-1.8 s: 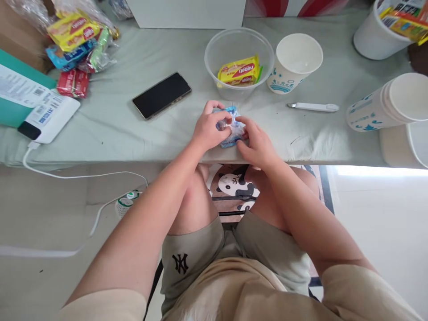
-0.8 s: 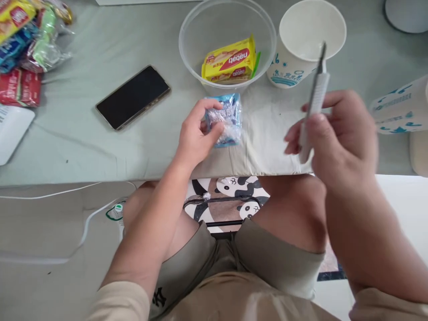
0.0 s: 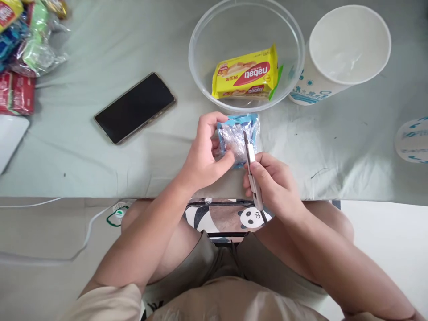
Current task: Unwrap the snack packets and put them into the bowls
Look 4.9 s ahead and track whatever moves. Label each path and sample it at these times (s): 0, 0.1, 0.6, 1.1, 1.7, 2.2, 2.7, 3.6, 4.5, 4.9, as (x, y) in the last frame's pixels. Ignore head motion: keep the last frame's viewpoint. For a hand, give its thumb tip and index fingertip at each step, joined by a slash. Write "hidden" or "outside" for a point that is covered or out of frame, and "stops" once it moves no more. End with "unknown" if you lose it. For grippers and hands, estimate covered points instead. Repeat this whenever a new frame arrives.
blue snack packets: (237, 139) (239, 138) (234, 135) (236, 137) (242, 150) (248, 156) (247, 149) (251, 152) (245, 154) (245, 154)
clear plastic wrap from the blue packets: (237, 140) (239, 139) (234, 140) (239, 141) (244, 153) (269, 140) (259, 139) (267, 158) (260, 164) (250, 163)
white utility knife: (253, 171) (250, 171) (249, 181) (278, 211) (318, 150) stops
left hand: (232, 149)/(228, 121) (232, 149)/(230, 125) (228, 142)/(226, 133) (233, 140)/(231, 127) (237, 149)/(245, 124) (236, 163)/(253, 129) (237, 147)/(237, 140) (275, 179)/(265, 183) (247, 161)/(236, 164) (228, 150)/(218, 159)
right hand: (244, 159)/(246, 174) (240, 160)/(245, 173) (234, 176)/(247, 189) (259, 193)/(272, 207) (255, 170)/(253, 153) (317, 123)/(307, 118) (253, 177)/(249, 177) (280, 179)/(262, 169) (278, 162)/(266, 158) (250, 163)/(262, 141)

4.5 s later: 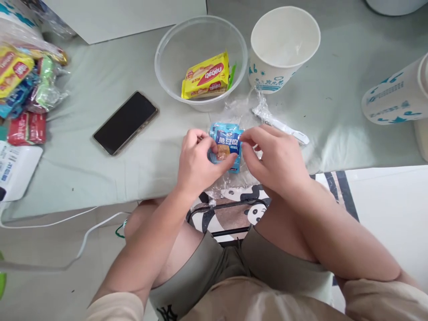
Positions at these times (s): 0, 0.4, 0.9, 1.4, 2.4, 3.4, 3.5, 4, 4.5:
blue snack packets: (225, 147) (226, 147) (241, 147) (237, 151) (307, 114) (197, 65) stops
clear plastic wrap from the blue packets: (235, 152) (225, 152) (218, 148) (220, 154) (224, 151) (213, 152) (203, 156) (224, 155) (210, 141)
left hand: (225, 152)/(215, 156) (199, 142)/(194, 152) (189, 133)/(197, 138) (191, 134)/(190, 144) (169, 131)/(166, 138) (180, 130)/(177, 141) (180, 131)/(177, 141) (137, 125)/(183, 126) (128, 98)/(143, 127)
right hand: (247, 145)/(239, 145) (228, 153)/(237, 131) (227, 151)/(244, 115) (225, 156)/(239, 118) (309, 109)/(312, 117) (227, 110)/(214, 65) (227, 149)/(212, 104) (257, 116)/(257, 123) (279, 92)/(280, 114)

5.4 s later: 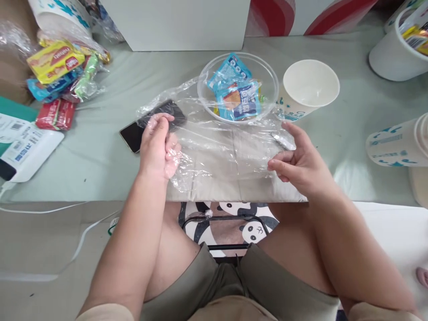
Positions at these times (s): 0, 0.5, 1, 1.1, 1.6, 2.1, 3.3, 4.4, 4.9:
clear plastic wrap from the blue packets: (221, 144) (223, 152) (222, 164) (222, 168) (220, 165) (223, 154) (215, 178) (228, 171) (226, 177)
left hand: (166, 114)/(168, 122) (180, 126)/(183, 137) (140, 138)/(162, 165) (114, 139)/(149, 158) (157, 152)/(164, 153) (174, 147)/(170, 125) (199, 159)/(197, 146) (210, 171)/(211, 153) (213, 171)/(207, 150)
right hand: (264, 164)/(277, 127) (276, 151)/(295, 111) (284, 152)/(282, 152) (296, 147)/(296, 146) (279, 157)/(287, 138) (274, 150)/(299, 115) (225, 184)/(237, 183) (252, 168)/(255, 154) (251, 167)/(252, 170)

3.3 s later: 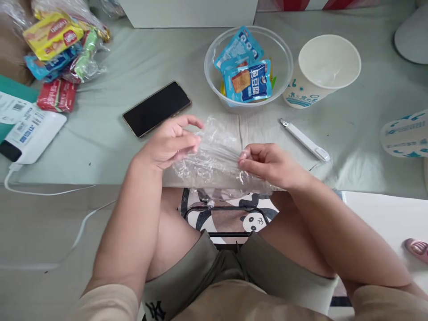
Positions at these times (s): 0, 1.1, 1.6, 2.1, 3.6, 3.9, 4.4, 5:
clear plastic wrap from the blue packets: (219, 162) (235, 154) (232, 160) (241, 140) (239, 160) (240, 145) (257, 147) (245, 150)
left hand: (204, 142)/(202, 129) (215, 155)/(217, 134) (220, 152)/(213, 130) (225, 141)/(221, 140) (233, 157)/(228, 133) (221, 139)/(223, 135) (237, 154)/(236, 138) (248, 145)/(243, 142)
right hand: (231, 168)/(243, 168) (260, 151)/(264, 135) (259, 149)/(260, 154) (276, 129)/(278, 118) (248, 163)/(248, 131) (246, 165)/(247, 128) (248, 153)/(256, 125) (248, 151)/(252, 133)

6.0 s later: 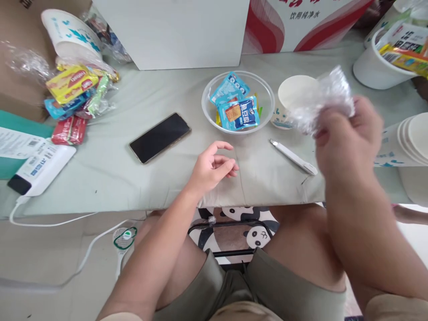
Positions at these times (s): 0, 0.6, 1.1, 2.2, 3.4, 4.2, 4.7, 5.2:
white utility knife: (294, 157) (294, 157) (294, 157) hidden (258, 170) (254, 168) (277, 167) (277, 167)
yellow wafer packet: (71, 84) (71, 84) (71, 84) (133, 92) (237, 155) (186, 144) (224, 171) (232, 161)
clear plastic wrap from the yellow packet: (71, 84) (71, 84) (71, 84) (133, 92) (237, 155) (186, 144) (225, 174) (237, 157)
left hand: (239, 162)/(232, 151) (182, 121)/(194, 133) (70, 137)/(91, 138) (87, 139)/(107, 145) (239, 171)/(229, 151) (180, 153)/(163, 132) (232, 186)/(224, 146) (228, 175)/(229, 167)
right hand: (314, 113)/(314, 118) (291, 101)/(294, 105) (242, 89)/(250, 85) (116, 106)/(109, 91) (251, 164)/(248, 176) (251, 168)/(251, 165) (233, 176)/(230, 170) (259, 156)/(257, 148)

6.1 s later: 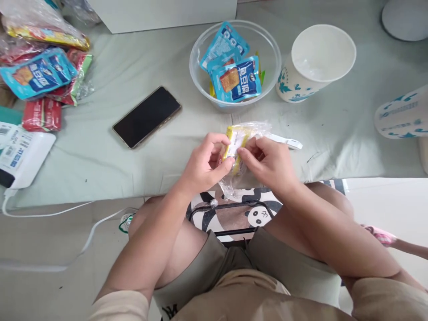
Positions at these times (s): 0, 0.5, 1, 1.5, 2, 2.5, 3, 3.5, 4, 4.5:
yellow wafer packet: (241, 148) (218, 140) (235, 148) (236, 148) (227, 151) (228, 147) (236, 144) (247, 128) outside (220, 74)
clear plastic wrap from the yellow packet: (241, 162) (236, 148) (235, 157) (234, 151) (216, 149) (218, 143) (208, 135) (203, 137) (207, 151) (201, 155)
left hand: (236, 162)/(230, 147) (207, 133)/(193, 126) (227, 139)/(212, 146) (217, 141)/(199, 138) (194, 126)/(191, 131) (202, 141)/(198, 150) (183, 120)/(176, 132) (174, 108)/(168, 130) (171, 124)/(163, 137) (169, 130)/(162, 142)
right hand: (240, 149)/(251, 158) (268, 135)/(271, 144) (238, 155)/(255, 143) (243, 155)/(248, 134) (238, 152)/(242, 132) (238, 150)/(244, 136) (241, 150)/(248, 124) (257, 137)/(271, 113) (322, 37)/(339, 19) (242, 81)/(238, 70)

